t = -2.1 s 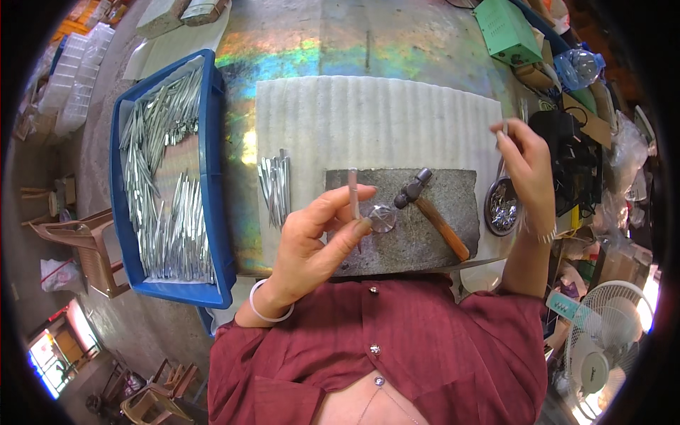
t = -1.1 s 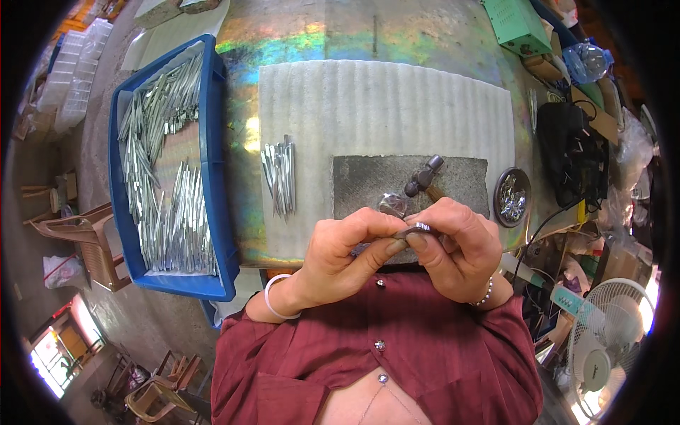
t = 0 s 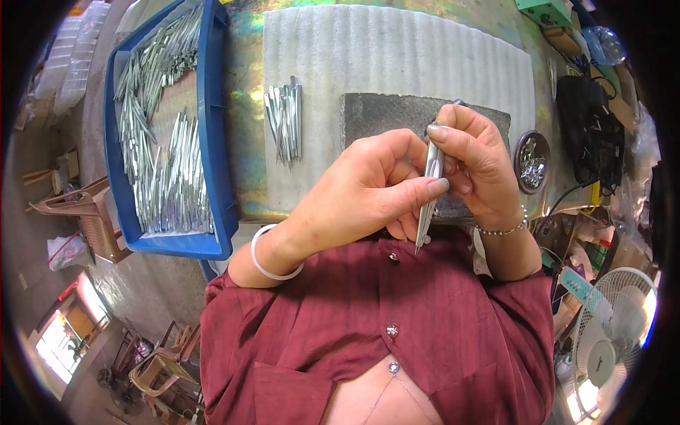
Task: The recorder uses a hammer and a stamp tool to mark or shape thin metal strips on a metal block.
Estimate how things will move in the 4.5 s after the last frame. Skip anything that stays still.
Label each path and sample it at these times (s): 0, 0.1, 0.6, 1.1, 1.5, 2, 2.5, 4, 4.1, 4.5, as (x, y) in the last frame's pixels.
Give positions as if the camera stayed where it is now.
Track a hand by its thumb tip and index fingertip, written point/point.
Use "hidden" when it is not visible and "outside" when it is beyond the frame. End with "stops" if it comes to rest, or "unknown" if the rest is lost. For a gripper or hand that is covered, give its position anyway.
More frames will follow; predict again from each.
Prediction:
slim silver metal handle: (427, 191) (428, 195) (438, 216) (446, 209) (456, 194) (414, 134) (406, 144) (399, 195) (400, 196) (412, 204)
slim silver metal handle: (435, 186) (436, 190) (444, 214) (450, 207) (458, 191) (525, 93) (509, 78) stops
left hand: (441, 186)/(431, 175) (443, 189)/(432, 180) (448, 188)/(437, 205) (461, 179)/(453, 192) (472, 160)/(462, 174) (411, 119)/(413, 110) (389, 136)/(385, 128) (403, 218)/(393, 205) (406, 220)/(393, 207) (420, 227)/(397, 211)
right hand: (439, 126)/(453, 151) (441, 130)/(453, 155) (461, 154)/(463, 169) (468, 147)/(470, 166) (477, 131)/(479, 150) (530, 55)/(529, 66) (455, 188)/(449, 151) (405, 166)/(395, 163) (408, 168)/(397, 164) (421, 171)/(409, 171)

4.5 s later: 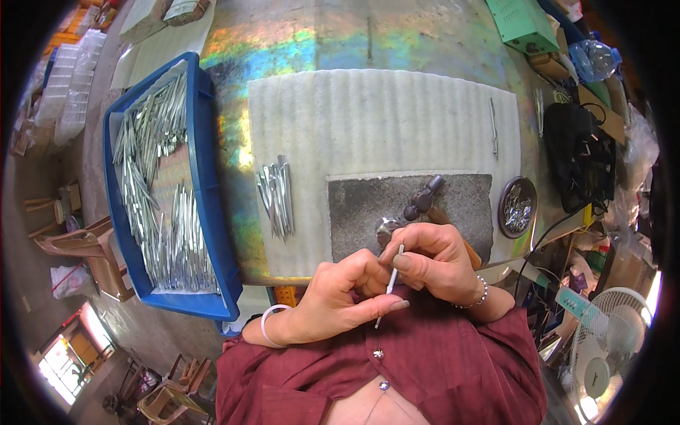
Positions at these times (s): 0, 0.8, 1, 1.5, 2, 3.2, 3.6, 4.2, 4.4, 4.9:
slim silver metal handle: (390, 286) (395, 271) (394, 270) (387, 277) (377, 273) (260, 262) hidden hidden hidden hidden
left hand: (398, 302)/(378, 290) (393, 281)/(398, 268) (392, 282)/(398, 270) (390, 288)/(383, 279) (365, 283)/(366, 270) (268, 267)/(253, 251) (141, 241)/(140, 234) (153, 176)/(131, 175) (151, 179)/(133, 176) (134, 171)/(129, 169)
right hand: (397, 260)/(387, 258) (393, 247)/(399, 245) (390, 248)/(398, 246) (386, 252)/(389, 251) (384, 260)/(383, 253) (465, 211)/(464, 199) (447, 219)/(446, 207) (429, 239)/(425, 227) (429, 242)/(425, 230) (431, 253)/(428, 234)

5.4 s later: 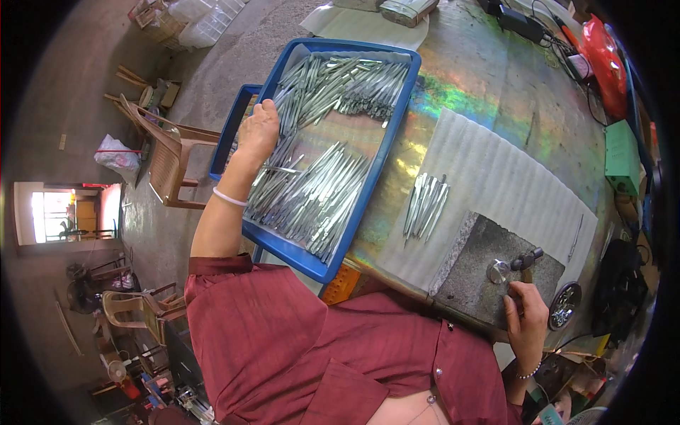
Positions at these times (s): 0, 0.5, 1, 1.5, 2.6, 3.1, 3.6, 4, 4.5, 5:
ball-peen hammer with wooden handle: (527, 274) (527, 274) (523, 283) (521, 281) (568, 292) (572, 309) (575, 311) (575, 303) (582, 308) (578, 309)
bunch of silver metal handles: (272, 110) (301, 71) (543, 180) (534, 188) stops
slim silver metal handle: hidden hidden hidden hidden hidden hidden (455, 259) (472, 273) (449, 254) (472, 257)
left hand: (269, 115)/(265, 110) (284, 97)/(286, 76) (527, 170)/(528, 163) (516, 191)/(529, 172) (540, 158)/(535, 152) (478, 280)/(484, 275) (466, 267)/(472, 262) (476, 275)/(484, 269) (468, 265)/(474, 259) (480, 272)/(485, 269)
right hand: (512, 300)/(516, 286) (516, 303)/(520, 289) (525, 320)/(533, 309) (523, 307)/(536, 290) (547, 300)/(551, 294) (563, 306)/(566, 298) (566, 308)/(570, 304) (566, 303)/(569, 305) (575, 303)/(573, 304) (568, 310)/(566, 307)

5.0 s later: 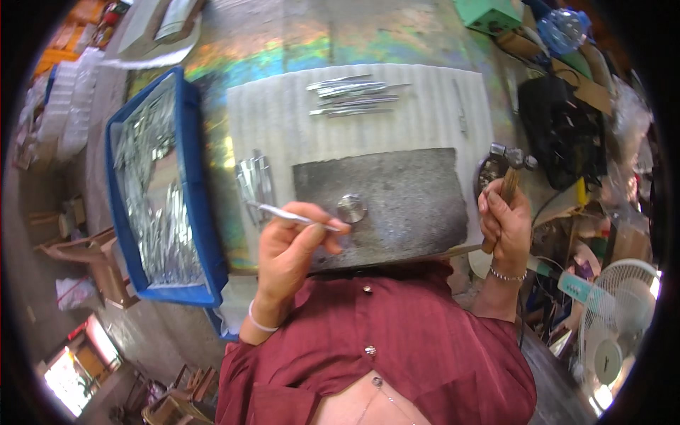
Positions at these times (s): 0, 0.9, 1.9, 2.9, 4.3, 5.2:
ball-peen hammer with wooden handle: (509, 183) (391, 212) (369, 199) (408, 201) (381, 272) (423, 328)
slim silver metal handle: (295, 218) (307, 220) (294, 211) (318, 216) (368, 231) (368, 226)
left hand: (316, 227)/(323, 219) (326, 237)/(330, 224) (326, 222)/(325, 211) (339, 218)/(342, 213) (355, 227)/(356, 219) (347, 222)/(360, 218)
right hand: (493, 192)/(490, 190) (366, 249)/(370, 243) (367, 219)/(368, 188) (395, 223)/(398, 204) (423, 288)/(425, 239) (441, 313)/(464, 292)

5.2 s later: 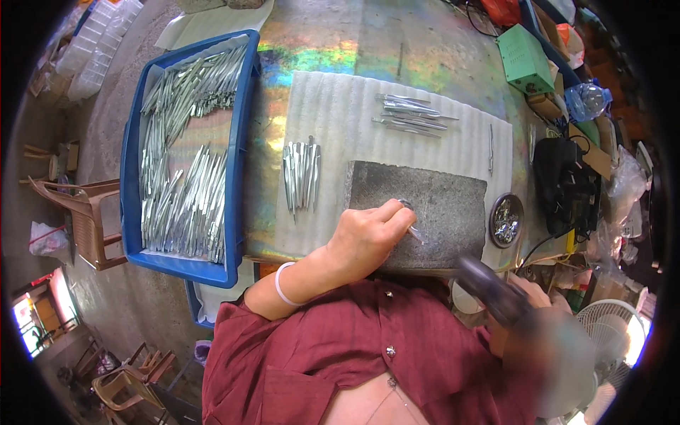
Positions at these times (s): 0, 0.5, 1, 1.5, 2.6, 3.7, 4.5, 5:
ball-peen hammer with wooden handle: (499, 300) (551, 365) (459, 205) (440, 187) stops
slim silver metal handle: (491, 150) (491, 150) (491, 150) (491, 150) (451, 235) (430, 222) (428, 249) (438, 261)
slim silver metal handle: (412, 231) (413, 230) (359, 177) (376, 171) (405, 224) (414, 235) (423, 249) (434, 258)
left hand: (392, 224)/(408, 221) (400, 227)/(403, 222) (377, 188)/(392, 195) (392, 186)/(396, 182) (412, 226)/(419, 209) (415, 243)/(415, 236) (438, 231)/(426, 234) (454, 244)/(439, 248)
right hand: (487, 304)/(498, 292) (490, 317)/(502, 297) (464, 232)/(468, 198) (479, 202)/(484, 179) (456, 222)/(448, 216) (419, 230)/(426, 225) (444, 197)/(447, 215) (466, 216)/(461, 225)

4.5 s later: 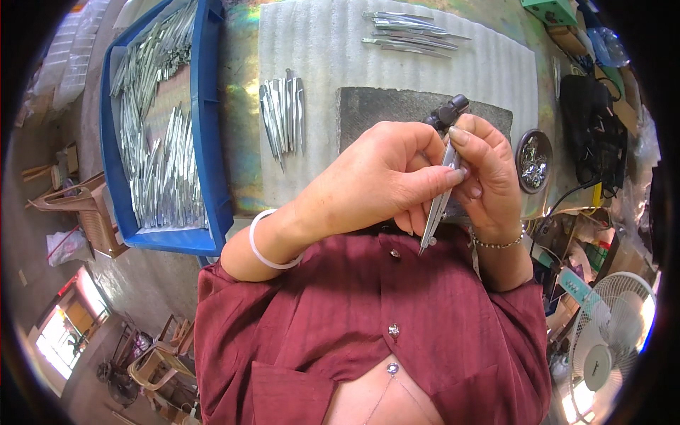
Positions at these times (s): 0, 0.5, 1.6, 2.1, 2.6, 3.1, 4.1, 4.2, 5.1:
slim silver metal handle: (444, 197) (458, 212) (453, 202) (456, 188) (518, 78) (511, 73) stops
slim silver metal handle: (438, 197) (452, 210) (448, 201) (451, 184) (376, 131) (418, 194) (389, 191) (388, 191) (381, 196)
left hand: (456, 173)/(441, 177) (478, 191)/(458, 196) (476, 184)/(453, 189) (472, 171)/(455, 176) (352, 118)/(357, 109) (401, 200)/(397, 195) (388, 208)/(391, 202) (387, 206)/(389, 201) (382, 208)/(390, 200)
right hand: (461, 128)/(466, 152) (491, 153)/(485, 166) (488, 145)/(478, 155) (488, 123)/(485, 142) (512, 59)/(514, 51) (433, 176)/(423, 167) (385, 160)/(398, 168) (382, 158)/(395, 166) (374, 164)/(387, 172)

